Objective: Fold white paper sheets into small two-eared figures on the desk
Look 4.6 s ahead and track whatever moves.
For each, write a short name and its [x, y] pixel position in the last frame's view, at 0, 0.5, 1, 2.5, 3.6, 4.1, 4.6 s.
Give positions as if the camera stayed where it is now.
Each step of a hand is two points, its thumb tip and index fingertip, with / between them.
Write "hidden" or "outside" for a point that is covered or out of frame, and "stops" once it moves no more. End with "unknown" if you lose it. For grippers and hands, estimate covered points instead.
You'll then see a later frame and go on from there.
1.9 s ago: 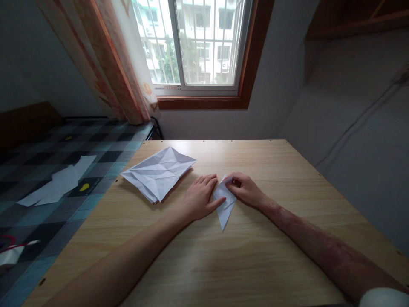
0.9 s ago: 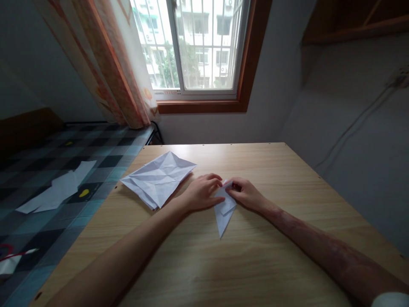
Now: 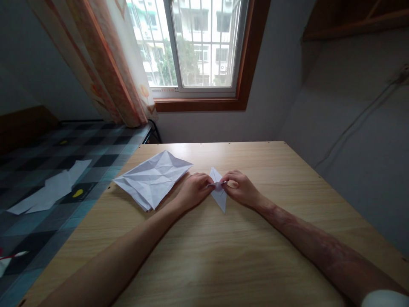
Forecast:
left hand: [214, 186]/[214, 188] [218, 193]/[217, 187] [214, 189]/[216, 187] [212, 191]/[217, 190] [220, 197]/[222, 189] [213, 187]/[215, 189] [213, 189]/[216, 190]
right hand: [223, 185]/[220, 187] [224, 190]/[218, 191] [224, 185]/[222, 186] [224, 187]/[221, 188] [221, 197]/[217, 189] [222, 187]/[222, 189] [222, 188]/[221, 190]

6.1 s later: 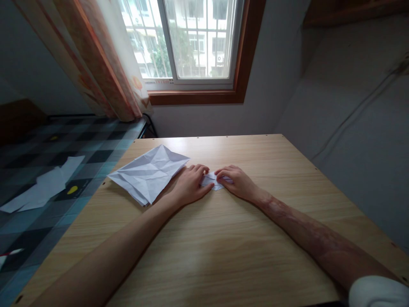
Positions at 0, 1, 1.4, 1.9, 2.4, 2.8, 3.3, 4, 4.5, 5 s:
left hand: [212, 184]/[210, 177] [212, 185]/[207, 180] [211, 182]/[204, 181] [212, 185]/[207, 185] [213, 181]/[210, 173] [207, 182]/[211, 181] [213, 186]/[212, 186] [210, 187]/[212, 187] [208, 183]/[212, 185] [213, 182]/[211, 181]
right hand: [219, 180]/[218, 183] [219, 179]/[219, 180] [219, 182]/[219, 176] [215, 187]/[218, 173] [219, 179]/[216, 180] [218, 182]/[215, 184] [216, 187]/[216, 188] [218, 185]/[217, 184] stops

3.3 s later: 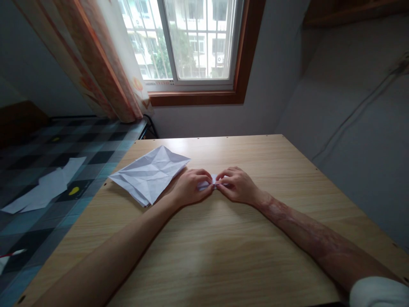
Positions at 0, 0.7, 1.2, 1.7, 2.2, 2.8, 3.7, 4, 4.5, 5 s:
right hand: [217, 187]/[217, 189] [219, 185]/[218, 184] [222, 181]/[221, 184] [226, 184]/[220, 184] [222, 188]/[213, 183] [219, 191]/[216, 186] [218, 183]/[215, 184] [218, 186]/[217, 187] [217, 187]/[217, 186] [218, 183]/[218, 186]

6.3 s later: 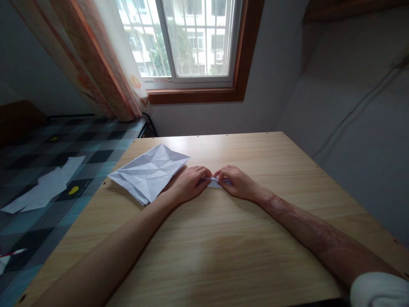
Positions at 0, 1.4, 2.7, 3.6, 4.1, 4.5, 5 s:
left hand: [210, 180]/[211, 180] [210, 182]/[211, 182] [215, 174]/[209, 171] [217, 177]/[212, 171] [214, 173]/[206, 169] [214, 171]/[210, 170] [210, 169]/[209, 167]
right hand: [220, 183]/[220, 185] [219, 182]/[217, 183] [216, 178]/[217, 177] [215, 178]/[217, 177] [216, 177]/[216, 178] [219, 179]/[214, 176] [218, 184]/[213, 174]

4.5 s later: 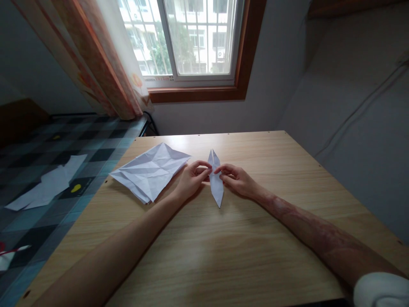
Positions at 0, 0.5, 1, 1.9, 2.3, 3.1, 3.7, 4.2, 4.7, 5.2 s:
small folded white paper figure: [216, 178] [213, 177] [217, 176] [219, 178] [218, 177] [218, 170] [218, 172] [217, 168] stops
left hand: [215, 170]/[211, 169] [211, 168]/[210, 166] [213, 173]/[214, 168] [218, 175]/[213, 173] [217, 174]/[215, 167] [219, 175]/[217, 175] [215, 169]/[213, 174] [215, 172]/[210, 177] [215, 171]/[212, 176] [210, 165]/[207, 175]
right hand: [220, 178]/[215, 175] [219, 183]/[214, 173] [219, 175]/[218, 176] [221, 170]/[225, 164] [219, 176]/[217, 164] [220, 172]/[219, 172] [220, 172]/[220, 169] [224, 167]/[225, 164] [230, 162]/[228, 162] [229, 168]/[226, 161]

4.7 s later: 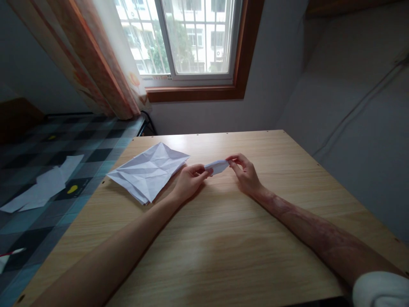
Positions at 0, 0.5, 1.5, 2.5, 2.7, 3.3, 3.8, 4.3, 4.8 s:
left hand: [214, 171]/[211, 176] [209, 165]/[206, 175] [213, 172]/[211, 178] [212, 173]/[212, 174] [215, 173]/[213, 176] [216, 175]/[214, 175] [218, 178]/[212, 176] [218, 176]/[215, 176] [218, 179]/[216, 172]
right hand: [229, 161]/[227, 162] [228, 167]/[225, 161] [226, 166]/[226, 158] [226, 167]/[227, 168] [225, 168]/[226, 168] [217, 175]/[217, 167] [217, 175]/[218, 176] [220, 173]/[219, 168] [219, 176]/[216, 177]

